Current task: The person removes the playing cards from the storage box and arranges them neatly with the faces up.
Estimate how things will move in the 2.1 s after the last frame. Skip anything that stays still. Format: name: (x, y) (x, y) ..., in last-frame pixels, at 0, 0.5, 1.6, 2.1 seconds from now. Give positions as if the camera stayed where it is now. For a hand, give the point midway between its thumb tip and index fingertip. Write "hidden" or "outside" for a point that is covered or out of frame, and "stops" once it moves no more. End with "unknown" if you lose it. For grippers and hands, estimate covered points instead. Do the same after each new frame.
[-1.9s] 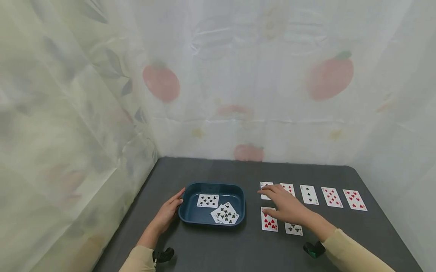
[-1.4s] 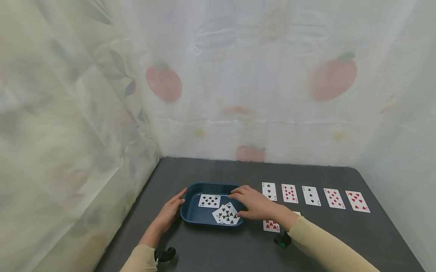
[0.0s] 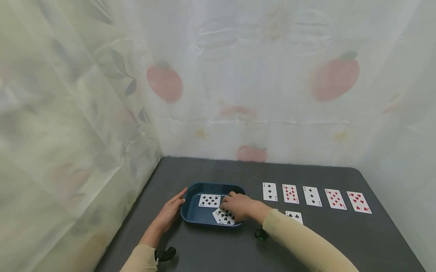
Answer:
right hand: (222, 217) (222, 216) (226, 215) (220, 207)

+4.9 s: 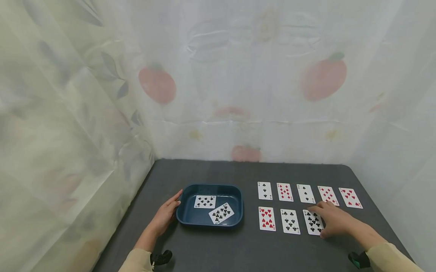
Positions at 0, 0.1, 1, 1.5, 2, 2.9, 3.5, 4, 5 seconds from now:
right hand: (310, 226) (310, 226) (310, 227) (310, 227) (290, 211) (221, 208) (214, 218) stops

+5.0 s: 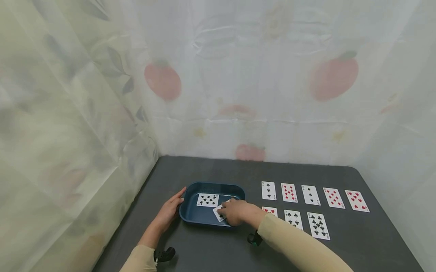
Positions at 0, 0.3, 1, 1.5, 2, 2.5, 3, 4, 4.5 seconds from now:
ten of clubs playing card: (220, 212) (219, 214) (217, 212) (221, 211) (220, 210) (220, 208) (221, 209) (220, 210) (223, 202)
right hand: (216, 217) (216, 215) (213, 213) (216, 211) (214, 211) (216, 210) (218, 212) (217, 212) (218, 202)

